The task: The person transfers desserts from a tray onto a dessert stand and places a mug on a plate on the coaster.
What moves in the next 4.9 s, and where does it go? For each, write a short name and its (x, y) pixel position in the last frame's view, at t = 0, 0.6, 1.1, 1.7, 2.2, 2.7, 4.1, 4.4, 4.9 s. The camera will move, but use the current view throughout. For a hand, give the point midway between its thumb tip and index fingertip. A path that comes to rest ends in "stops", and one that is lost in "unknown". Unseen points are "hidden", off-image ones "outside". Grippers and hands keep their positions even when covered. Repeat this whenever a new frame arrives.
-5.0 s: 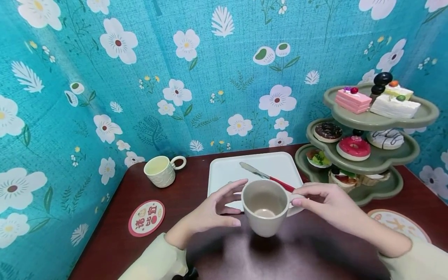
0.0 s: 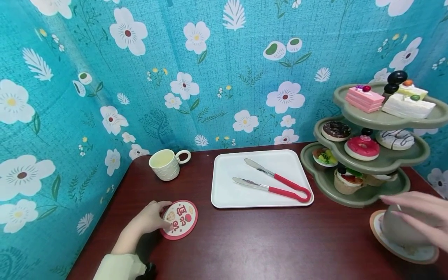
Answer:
red-rimmed round coaster: (178, 220) (193, 225) (207, 231) (224, 236) (241, 240) (249, 238) (285, 239) (299, 237) (313, 234)
left hand: (175, 216) (188, 222) (198, 230) (214, 234) (231, 234) (240, 235) (270, 237) (266, 228) (246, 209)
right hand: (384, 207) (330, 221) (296, 230) (272, 238) (270, 235) (267, 229) (303, 229) (316, 226) (329, 221)

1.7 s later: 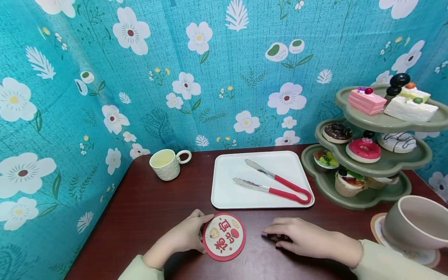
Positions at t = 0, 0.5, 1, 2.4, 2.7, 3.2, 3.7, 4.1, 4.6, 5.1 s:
red-rimmed round coaster: (224, 236) (241, 240) (249, 239) (286, 240) (300, 239) (314, 235) (323, 234) (326, 233) stops
left hand: (214, 235) (231, 235) (240, 236) (270, 238) (266, 229) (246, 210) (209, 193) (175, 178) (154, 166) (162, 162)
right hand: (273, 239) (270, 236) (268, 230) (303, 231) (316, 228) (330, 223) (339, 221) (341, 221) stops

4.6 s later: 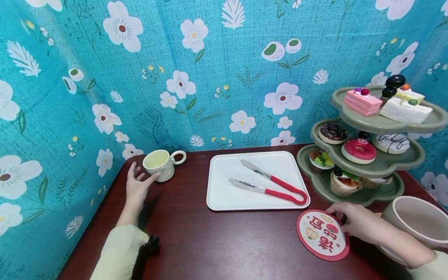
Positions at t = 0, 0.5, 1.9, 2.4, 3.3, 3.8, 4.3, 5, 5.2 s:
pale green mug with ring handle: (159, 166) (159, 164) (156, 167) (164, 169) (190, 175) (210, 184) (232, 195) (254, 200) (261, 200)
left hand: (148, 167) (156, 163) (158, 165) (165, 168) (193, 174) (214, 183) (236, 193) (258, 199) (265, 200)
right hand: (338, 222) (339, 221) (327, 216) (324, 207) (318, 201) (310, 201) (300, 204) (289, 208) (289, 206)

